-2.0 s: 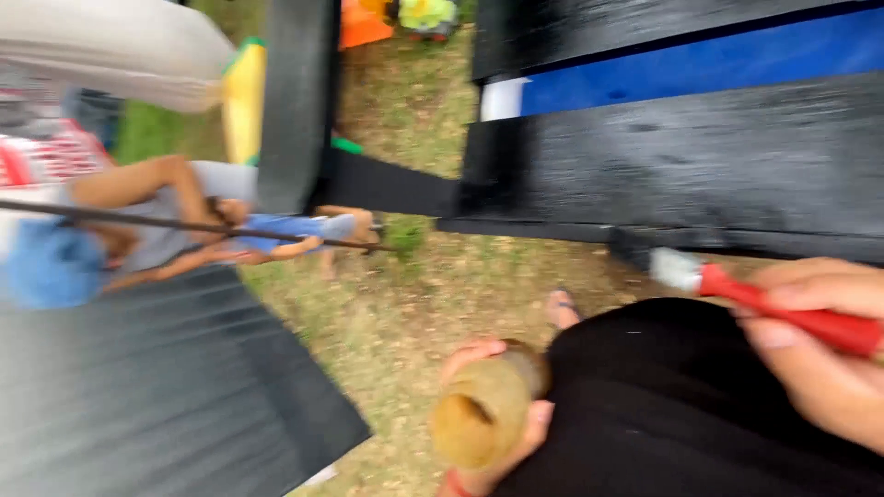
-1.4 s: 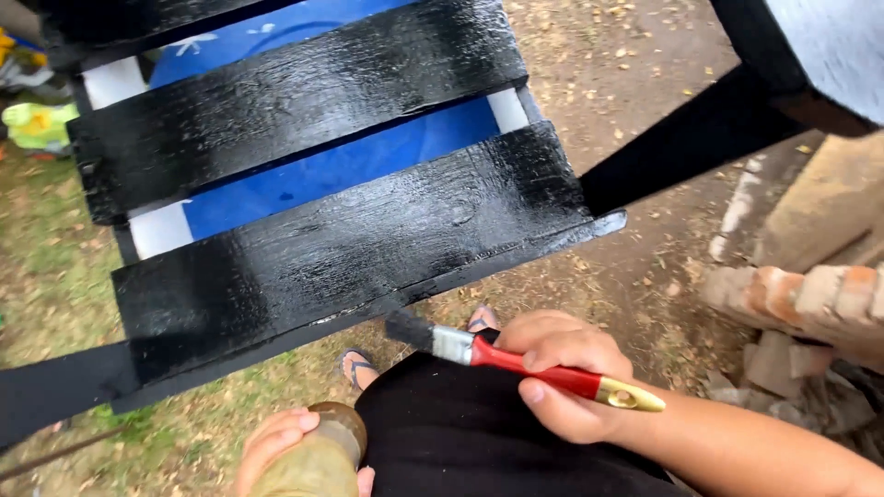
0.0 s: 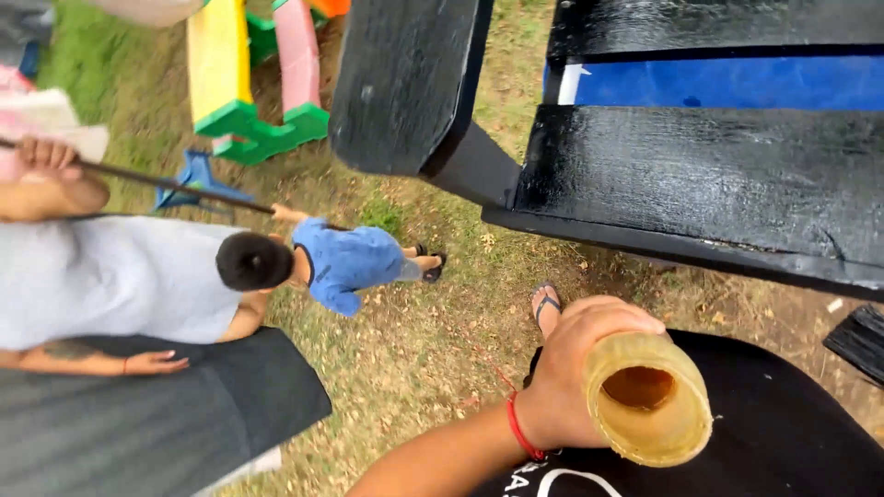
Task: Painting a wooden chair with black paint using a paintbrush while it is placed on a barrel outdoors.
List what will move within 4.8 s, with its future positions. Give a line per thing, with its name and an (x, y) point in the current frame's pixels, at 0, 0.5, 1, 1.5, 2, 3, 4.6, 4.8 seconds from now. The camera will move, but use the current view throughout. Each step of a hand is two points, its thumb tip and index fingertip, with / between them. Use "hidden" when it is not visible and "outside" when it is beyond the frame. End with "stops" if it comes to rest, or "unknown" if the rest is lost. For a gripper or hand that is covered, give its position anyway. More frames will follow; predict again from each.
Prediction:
red-handled paintbrush: hidden hidden (870, 404) (676, 477) (697, 496) outside hidden hidden
yellowish glass jar: (645, 396) (639, 473) (470, 458) (394, 436) (429, 434) (497, 416) hidden outside
left hand: (665, 421)/(651, 333) outside/(632, 407) (494, 477)/(470, 406) (411, 440)/(402, 392) (434, 434)/(434, 393) (501, 412)/(516, 405) unknown

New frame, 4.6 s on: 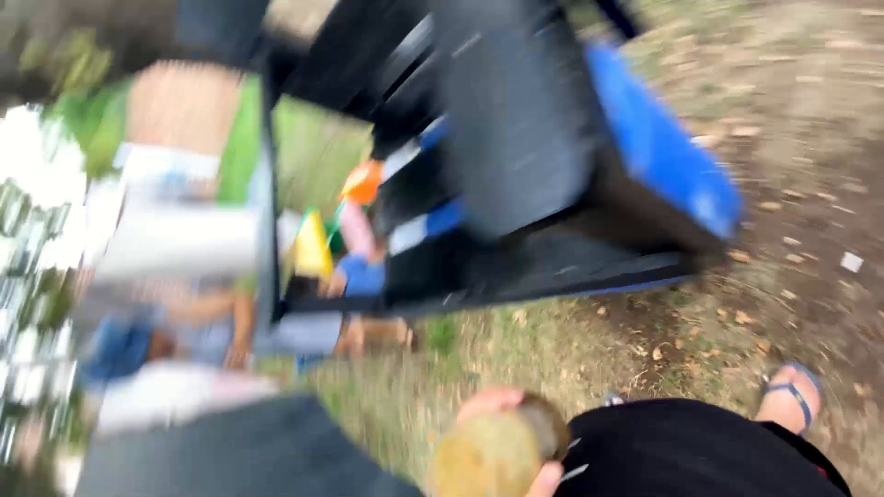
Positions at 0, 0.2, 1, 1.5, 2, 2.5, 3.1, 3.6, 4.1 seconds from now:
red-handled paintbrush: hidden hidden hidden outside outside (400, 411) (427, 326) (358, 313) (345, 307)
yellowish glass jar: hidden (487, 483) (433, 460) (370, 493) (361, 490) (388, 428) (398, 370) (354, 392) (347, 396)

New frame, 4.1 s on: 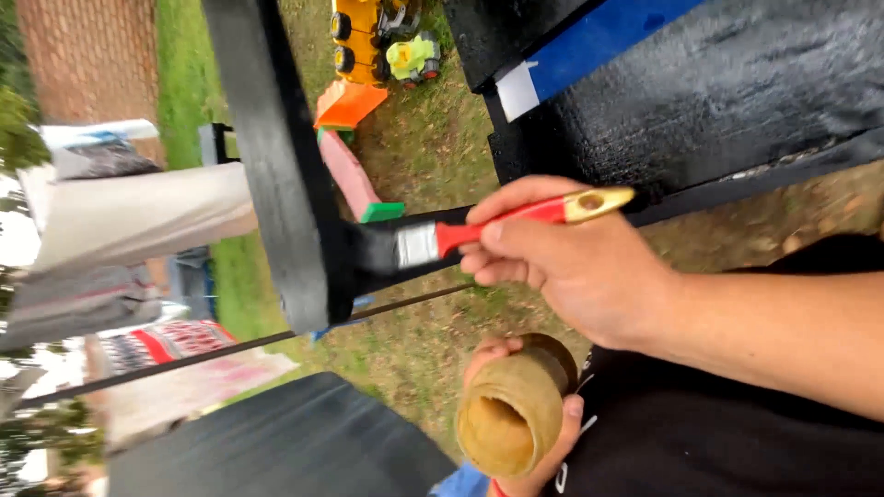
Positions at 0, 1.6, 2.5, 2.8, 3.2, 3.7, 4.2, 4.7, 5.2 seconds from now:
red-handled paintbrush: (486, 229) (479, 216) (509, 191) (559, 208) (549, 242) (572, 184) (578, 238) (569, 303) (531, 302)
left hand: (575, 406)/(503, 348) (562, 407)/(492, 371) (568, 397)/(497, 356) (560, 399)/(487, 355) (559, 401)/(487, 356) (562, 404)/(493, 359) (563, 412)/(494, 365) (561, 413)/(489, 366) (563, 420)/(493, 372)
right hand: (486, 237)/(472, 226) (467, 205)/(454, 218) (492, 197)/(484, 210) (535, 224)/(504, 210) (538, 265)/(504, 256) (558, 180)/(544, 194) (561, 272)/(521, 257) (553, 328)/(516, 313) (527, 322)/(494, 312)

